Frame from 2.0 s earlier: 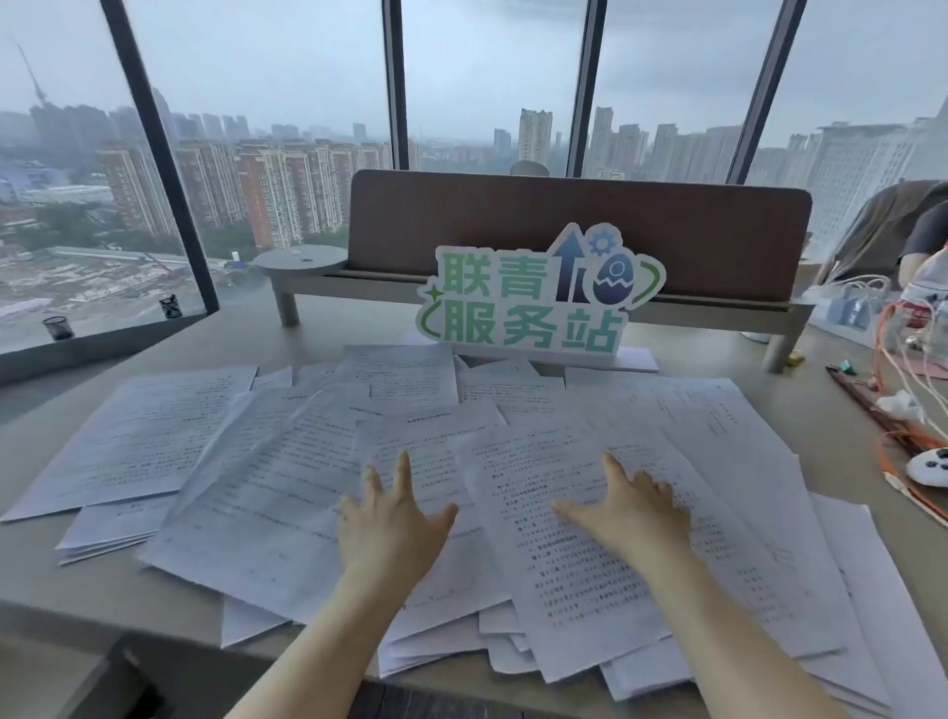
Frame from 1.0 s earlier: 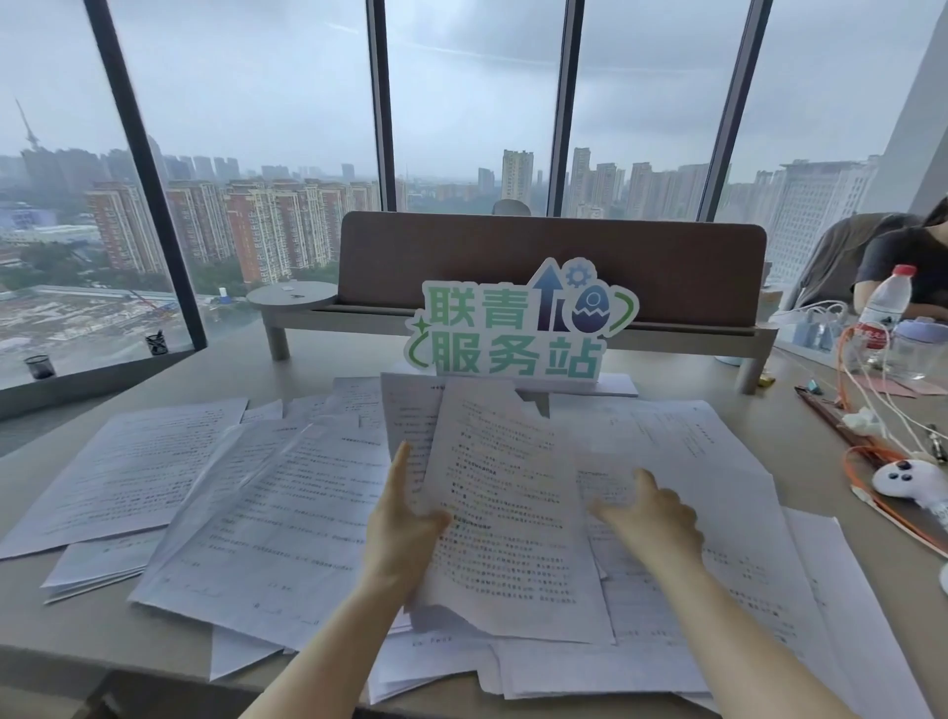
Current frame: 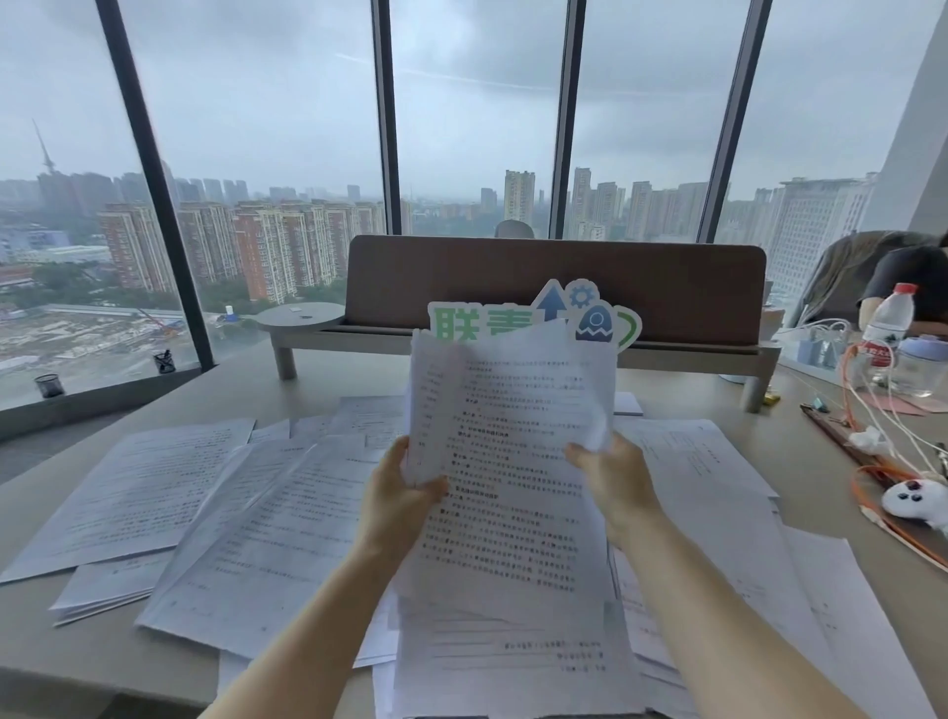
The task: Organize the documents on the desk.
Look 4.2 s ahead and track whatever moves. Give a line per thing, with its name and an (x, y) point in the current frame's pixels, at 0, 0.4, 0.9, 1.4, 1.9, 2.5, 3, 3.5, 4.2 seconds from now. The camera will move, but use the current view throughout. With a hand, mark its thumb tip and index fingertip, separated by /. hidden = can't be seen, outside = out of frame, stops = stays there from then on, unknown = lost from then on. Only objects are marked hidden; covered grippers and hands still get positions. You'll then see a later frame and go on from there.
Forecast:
thick stack of printed documents: (508, 474) (496, 373) (469, 435) (411, 490) (370, 484) (401, 531) (408, 520) (424, 518) (361, 500)
left hand: (447, 485)/(439, 442) (437, 400)/(391, 338) (420, 486)/(428, 483) (371, 525)/(374, 520) (336, 522)/(333, 520) (326, 520)/(342, 528) (345, 551)/(347, 522) (369, 545)/(370, 517) (323, 543)/(318, 513)
right hand: (565, 449)/(562, 434) (567, 361)/(568, 331) (549, 437)/(534, 434) (583, 566)/(554, 506) (595, 493)/(590, 509) (503, 552)/(451, 517) (532, 544)/(539, 509) (594, 598)/(626, 557) (529, 552)/(551, 578)

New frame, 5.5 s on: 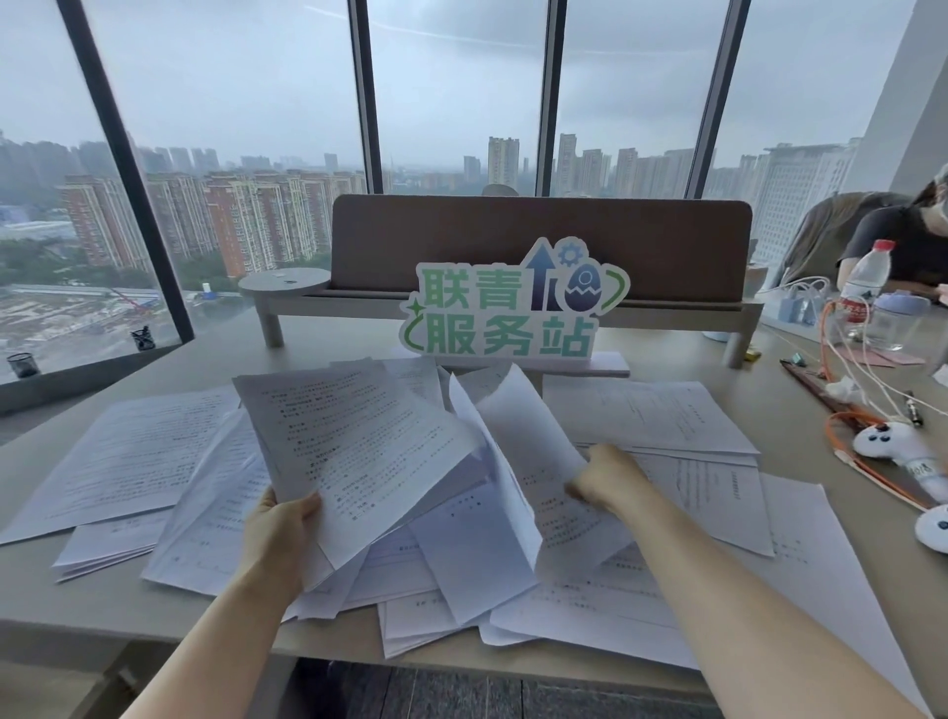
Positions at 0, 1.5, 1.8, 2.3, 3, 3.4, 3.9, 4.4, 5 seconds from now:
thick stack of printed documents: (353, 457) (404, 468) (407, 475) (399, 481) (400, 480) (399, 482) (401, 480) (402, 487) (397, 489)
printed sheet with short text: (647, 415) (647, 415) (647, 415) (647, 415) (647, 415) (633, 409) (584, 385) (424, 421) (399, 482)
left hand: (318, 499)/(312, 475) (330, 476)/(335, 462) (348, 499)/(339, 480) (346, 501)/(336, 482) (345, 503)/(335, 483) (345, 503)/(336, 481) (342, 505)/(333, 483) (308, 474)/(326, 472) (348, 526)/(348, 500)
right hand: (574, 491)/(584, 490) (505, 442)/(504, 451) (491, 445)/(494, 456) (548, 446)/(561, 442) (560, 431)/(560, 435) (553, 438)/(548, 438) (559, 400)/(539, 396) (483, 446)/(472, 448) (514, 532)/(479, 541)

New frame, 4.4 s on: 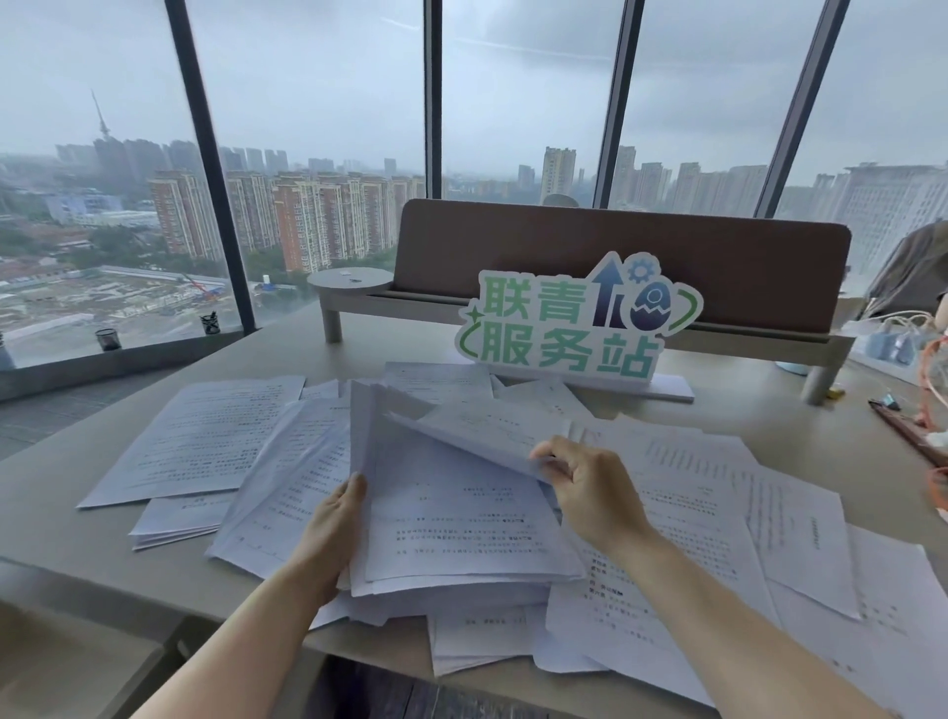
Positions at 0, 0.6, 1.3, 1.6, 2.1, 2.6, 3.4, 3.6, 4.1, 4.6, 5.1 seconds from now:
thick stack of printed documents: (456, 497) (452, 499) (449, 490) (446, 475) (461, 474) (460, 481) (463, 479) (465, 481) (466, 479) (411, 468) (474, 496)
printed sheet with short text: (489, 433) (461, 493) (466, 483) (467, 465) (487, 462) (489, 467) (488, 463) (489, 464) (485, 468) hidden hidden
fanned bunch of printed pages: (667, 549) (667, 549) (663, 565) (691, 538) (704, 522) (693, 518) (665, 514) (670, 497) (672, 385) (544, 441) (493, 501)
left hand: (367, 474)/(383, 473) (401, 531)/(402, 504) (392, 520)/(384, 499) (392, 509)/(383, 490) (403, 504)/(396, 488) (407, 506)/(403, 487) (410, 501)/(408, 484) (410, 500)/(407, 482) (411, 504)/(404, 486) (406, 508)/(401, 488) (429, 505)/(424, 488)
right hand: (543, 464)/(531, 464) (571, 559)/(535, 564) (658, 548)/(734, 509) (757, 491)/(745, 494) (701, 461)/(705, 454) (670, 454)/(677, 446) (635, 444)/(642, 435) (652, 430)/(652, 421) (731, 325)/(735, 334) (603, 379)/(596, 376) (543, 434)/(536, 444)

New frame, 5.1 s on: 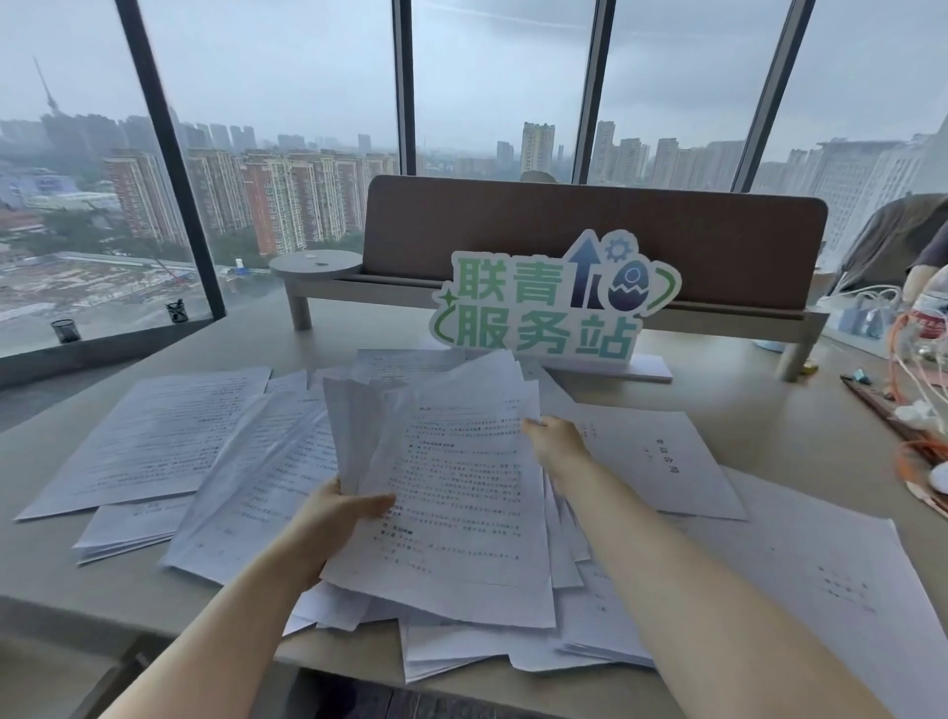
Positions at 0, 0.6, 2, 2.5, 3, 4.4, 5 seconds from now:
thick stack of printed documents: (449, 489) (440, 344) (404, 440) (494, 436) (590, 463) (550, 441) (548, 468)
fanned bunch of printed pages: (467, 497) (463, 360) hidden hidden hidden hidden hidden
contract pages with title cover: (652, 460) (652, 460) (632, 439) (734, 532) (805, 603) (712, 574) (646, 591)
left hand: (401, 501)/(395, 484) (388, 410)/(374, 394) (374, 490)/(364, 485) (460, 484)/(453, 483) (548, 511)/(541, 506) (520, 491)/(507, 487) (511, 508)/(504, 501)
right hand: (520, 422)/(513, 432) (521, 348)/(525, 328) (669, 474)/(646, 475) (853, 568)/(785, 548) (888, 599)/(863, 594) (770, 532)/(799, 530) (688, 526)/(718, 510)

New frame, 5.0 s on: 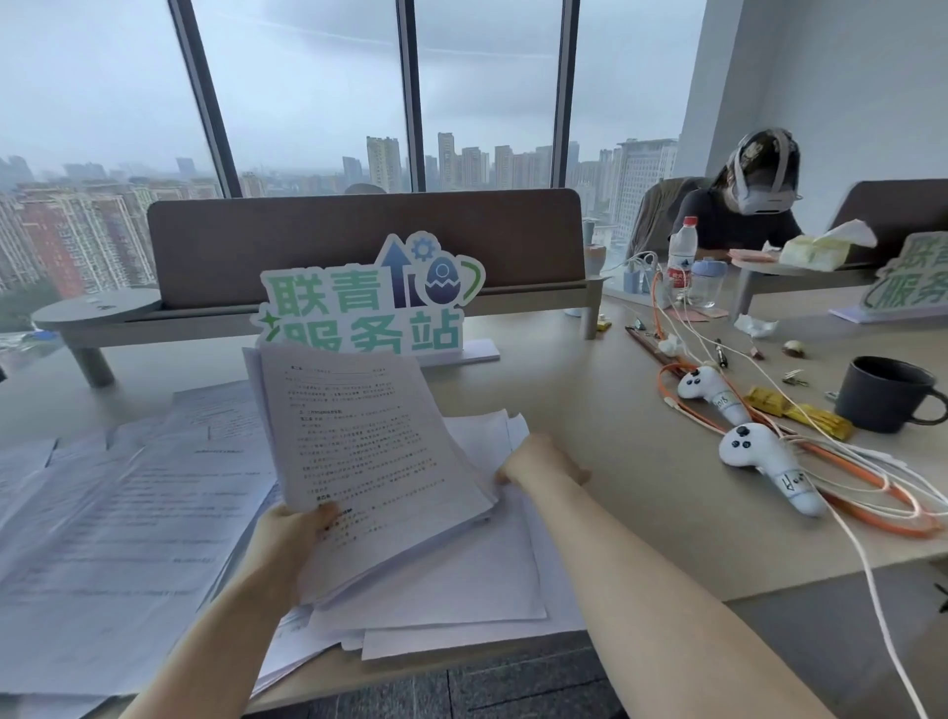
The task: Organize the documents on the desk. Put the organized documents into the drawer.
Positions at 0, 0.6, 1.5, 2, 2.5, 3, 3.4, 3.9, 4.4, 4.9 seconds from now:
thick stack of printed documents: (370, 460) (362, 458) (380, 441) (423, 464) (419, 374) (515, 382) (592, 429) (597, 443) stops
contract pages with title cover: (467, 541) (508, 485) (453, 424) (428, 463) (422, 374) (515, 382) (592, 429) (597, 443) stops
left hand: (337, 507)/(331, 503) (332, 508)/(324, 504) (348, 475)/(356, 476) (365, 479)/(360, 461) (389, 443)/(390, 444) (476, 430)/(470, 417) (543, 467)/(543, 463) (556, 475)/(541, 478) (477, 470)/(471, 481) (291, 521)/(264, 482)
right hand: (505, 476)/(530, 456) (556, 435)/(554, 437) (520, 373)/(510, 367) (485, 408)/(483, 396) (490, 421)/(484, 401) (595, 414)/(585, 409) (659, 449)/(661, 453) (668, 452)/(672, 436) (546, 444)/(546, 430) (357, 498)/(384, 480)

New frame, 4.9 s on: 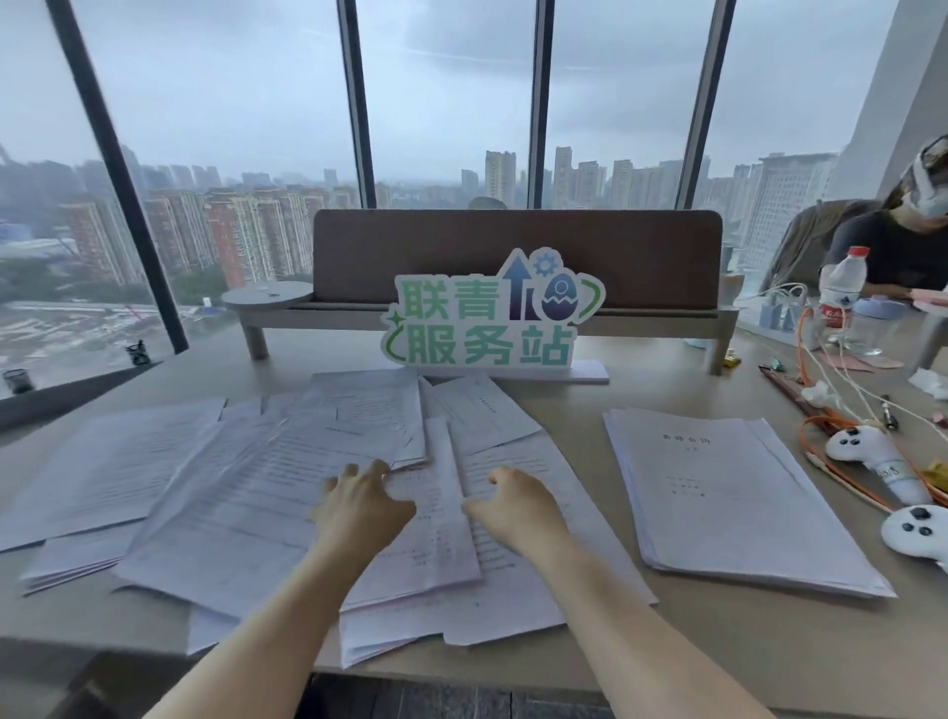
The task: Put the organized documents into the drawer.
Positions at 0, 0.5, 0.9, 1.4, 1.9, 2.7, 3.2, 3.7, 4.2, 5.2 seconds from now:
thin bunch of printed documents: (252, 511) (292, 510) (350, 481) (423, 475) (450, 469) (532, 399) (508, 396) (540, 437) (553, 453) (511, 481)
densely printed sheet: (363, 415) (363, 415) (363, 415) (363, 415) (363, 415) (363, 415) (363, 415) (363, 415) (384, 409) (516, 456)
left hand: (405, 508)/(384, 467) (324, 518)/(335, 506) (326, 495)/(332, 497) (458, 496)/(455, 508) (455, 485)/(460, 471) (413, 413)/(397, 414) (444, 416)/(441, 412) (383, 501)/(390, 443) (368, 462)/(381, 459) (471, 509)/(491, 487)
right hand: (466, 499)/(491, 487) (433, 504)/(448, 505) (465, 466)/(468, 482) (494, 435)/(486, 457) (512, 485)/(500, 488) (595, 420)/(586, 411) (547, 423)/(543, 410) (578, 446)/(574, 435) (591, 463)/(586, 455) (549, 465)/(545, 464)

